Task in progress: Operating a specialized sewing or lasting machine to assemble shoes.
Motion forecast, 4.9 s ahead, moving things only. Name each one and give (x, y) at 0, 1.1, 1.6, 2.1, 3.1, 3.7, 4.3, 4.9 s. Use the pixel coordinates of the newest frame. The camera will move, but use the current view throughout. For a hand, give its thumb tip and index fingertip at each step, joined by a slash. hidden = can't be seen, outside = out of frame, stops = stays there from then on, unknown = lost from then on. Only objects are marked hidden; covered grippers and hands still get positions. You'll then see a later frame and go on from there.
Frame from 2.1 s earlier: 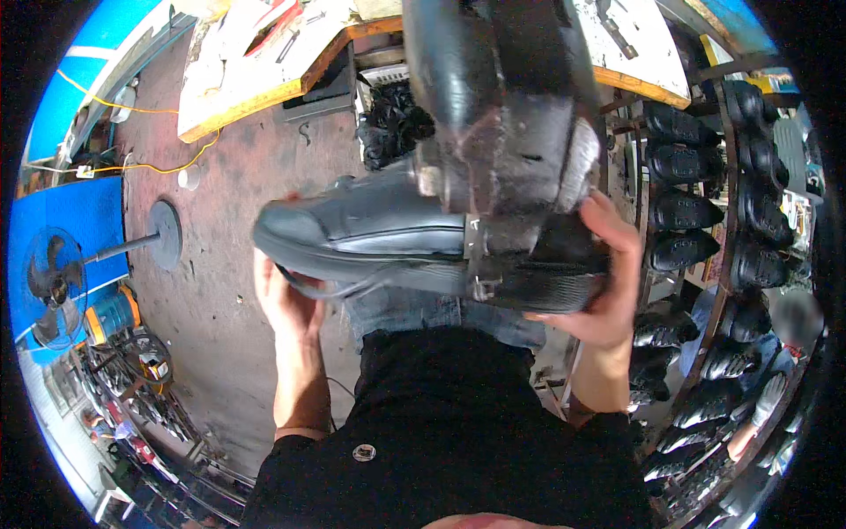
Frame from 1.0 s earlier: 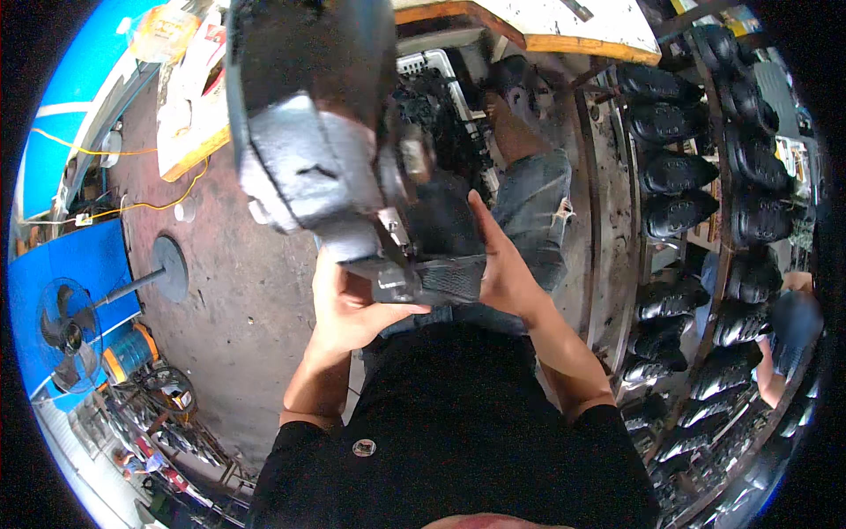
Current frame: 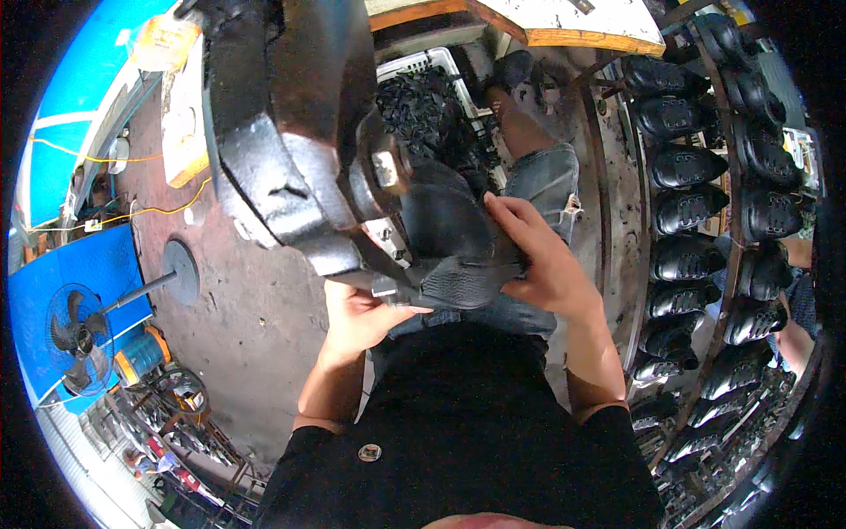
black leather shoe: (456, 245) (608, 323) (662, 397) (647, 393) hidden hidden hidden hidden
black leather shoe: hidden (668, 416) (653, 418) (644, 420) (545, 289) (589, 259) (488, 278) (294, 269)
left hand: (428, 299)/(395, 245) (423, 229)/(431, 213) (469, 280)/(480, 253) (477, 282)/(488, 256) (446, 283)/(454, 187) (473, 338)/(417, 211) (384, 298)/(336, 215) (269, 289)/(222, 237)
right hand: (502, 288)/(486, 193) (612, 355)/(637, 337) (654, 395)/(668, 405) (610, 421)/(626, 429) (633, 337)/(651, 283) (696, 254)/(691, 198) (687, 249)/(692, 173) (500, 279)/(526, 186)

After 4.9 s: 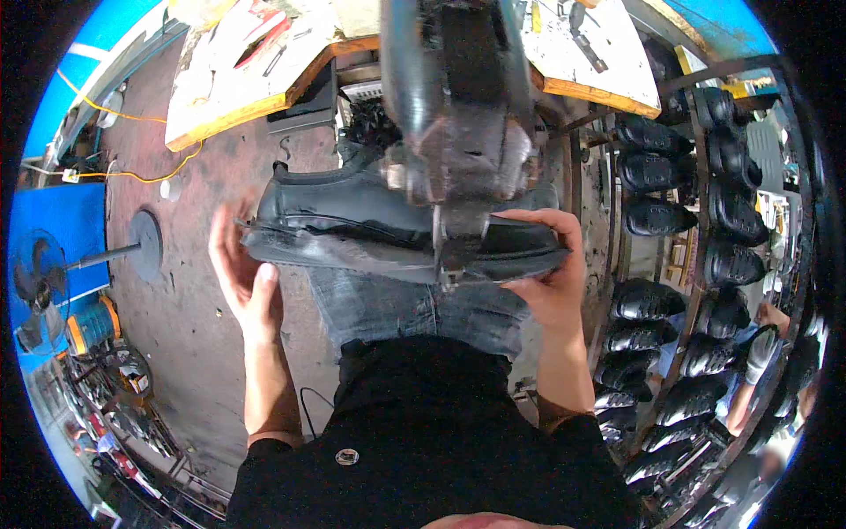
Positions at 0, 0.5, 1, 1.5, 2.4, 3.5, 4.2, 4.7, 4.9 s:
black leather shoe: (397, 231) (500, 262) (487, 252) (536, 236) (391, 242) (458, 258) (504, 245) (545, 246) (561, 247)
left hand: (273, 268)/(228, 207) (429, 298)/(425, 216) (438, 299)/(429, 229) (419, 293)/(398, 217) (252, 265)/(240, 230) (400, 310)/(358, 227) (436, 316)/(404, 218) (440, 299)/(415, 234) (448, 301)/(425, 238)
right hand: (501, 289)/(532, 213) (444, 288)/(481, 223) (460, 285)/(486, 206) (558, 282)/(586, 207) (479, 307)/(507, 202) (450, 310)/(475, 227) (485, 295)/(514, 217) (539, 295)/(546, 216) (582, 299)/(587, 210)

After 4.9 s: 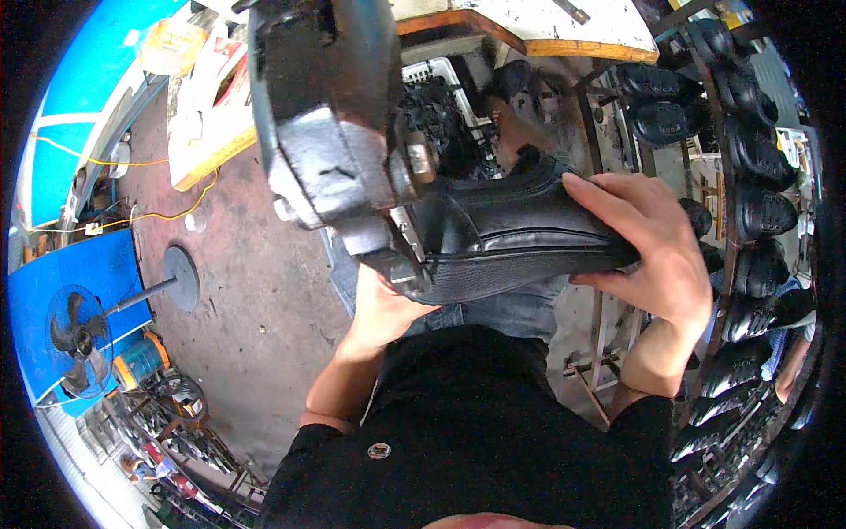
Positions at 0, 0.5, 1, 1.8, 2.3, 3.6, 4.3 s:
black leather shoe: (516, 238) (523, 222) (604, 305) (597, 433) (640, 427) hidden hidden
left hand: (456, 295)/(425, 232) (437, 311)/(414, 232) (506, 335)/(492, 297) (458, 239)/(457, 215) (433, 250)/(431, 223) outside outside
right hand: (599, 278)/(583, 178) (571, 253)/(607, 165) (743, 315)/(714, 223) (574, 462)/(569, 449) (622, 438)/(620, 428) outside outside

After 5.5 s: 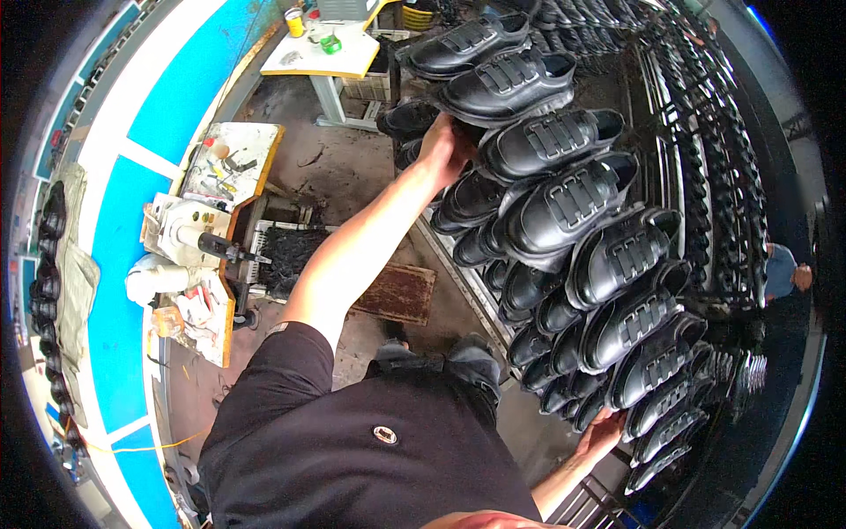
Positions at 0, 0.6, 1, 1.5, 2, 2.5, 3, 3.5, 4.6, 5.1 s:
black leather shoe: (469, 44) (469, 44) (469, 44) (469, 44) outside (330, 193) (358, 266) (360, 269) (316, 319) (315, 327)
metal rack loaded with black shoes: (555, 245) (543, 226) (560, 227) (539, 187) (329, 252) stops
left hand: (452, 107)/(472, 109) (350, 83)/(375, 81) (318, 98)/(345, 91) (347, 387)/(352, 376) (325, 329)/(325, 322) (306, 328)/(298, 312) (307, 346)/(277, 329) (311, 349)/(280, 334) (285, 378)/(266, 367) (282, 379)/(270, 369)
right hand: (627, 412)/(630, 396) (628, 385)/(625, 367) (628, 370)/(627, 352) (619, 357)/(611, 345) (267, 33)/outside (299, 258)/(299, 231) (348, 270)/(343, 244) (335, 270)/(328, 238) (307, 325)/(291, 300) (302, 339)/(284, 318)

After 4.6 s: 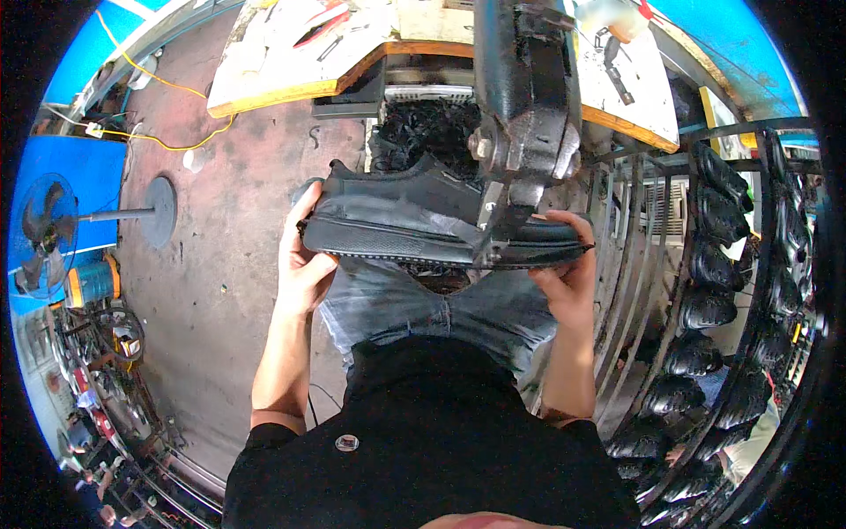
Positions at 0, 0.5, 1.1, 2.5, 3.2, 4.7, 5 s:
black leather shoe: (430, 222) (420, 225) (471, 234) (435, 223) (449, 250) (549, 240) (521, 249)
left hand: (337, 261)/(317, 189) (323, 247)/(310, 193) (383, 257)/(354, 202) (340, 227)/(318, 193) (465, 278)/(468, 221) (406, 234)/(409, 196) (368, 239)/(376, 206)
right hand: (527, 275)/(556, 213) (484, 273)/(516, 212) (542, 282)/(564, 228) (495, 275)/(525, 212) (473, 277)/(497, 206) (664, 261)/(661, 214) (574, 290)/(644, 199)

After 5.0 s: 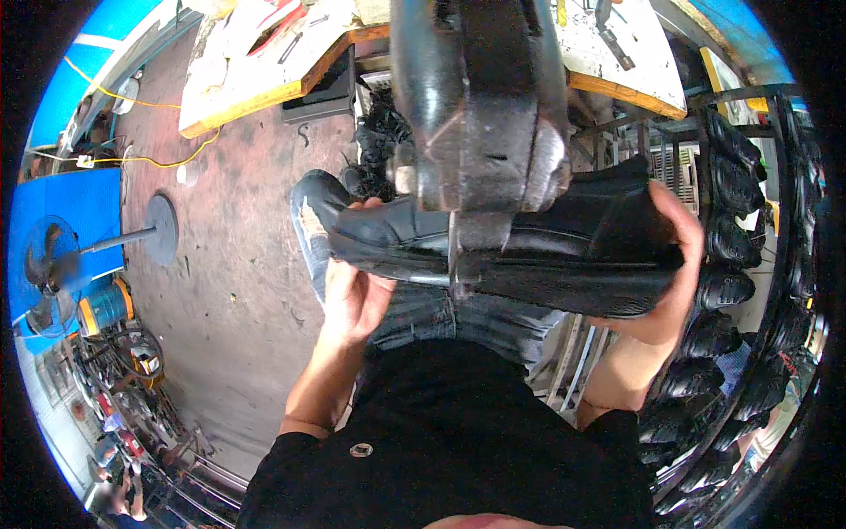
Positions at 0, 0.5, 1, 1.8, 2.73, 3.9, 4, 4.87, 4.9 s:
black leather shoe: (516, 251) (401, 244) (439, 264) (456, 258) (470, 249) (483, 260) (485, 259) (553, 250) (547, 245)
left hand: (347, 253)/(356, 212) (355, 303)/(277, 218) (442, 306)/(413, 210) (422, 312)/(389, 243) (433, 303)/(396, 239) (450, 309)/(434, 253) (451, 308)/(436, 256) (435, 279)/(438, 233) (437, 275)/(439, 227)
right hand: (577, 300)/(657, 187) (456, 312)/(496, 197) (464, 309)/(517, 196) (492, 302)/(497, 232) (493, 290)/(509, 222) (532, 297)/(533, 228) (530, 297)/(532, 226) (621, 322)/(654, 241) (617, 316)/(642, 247)

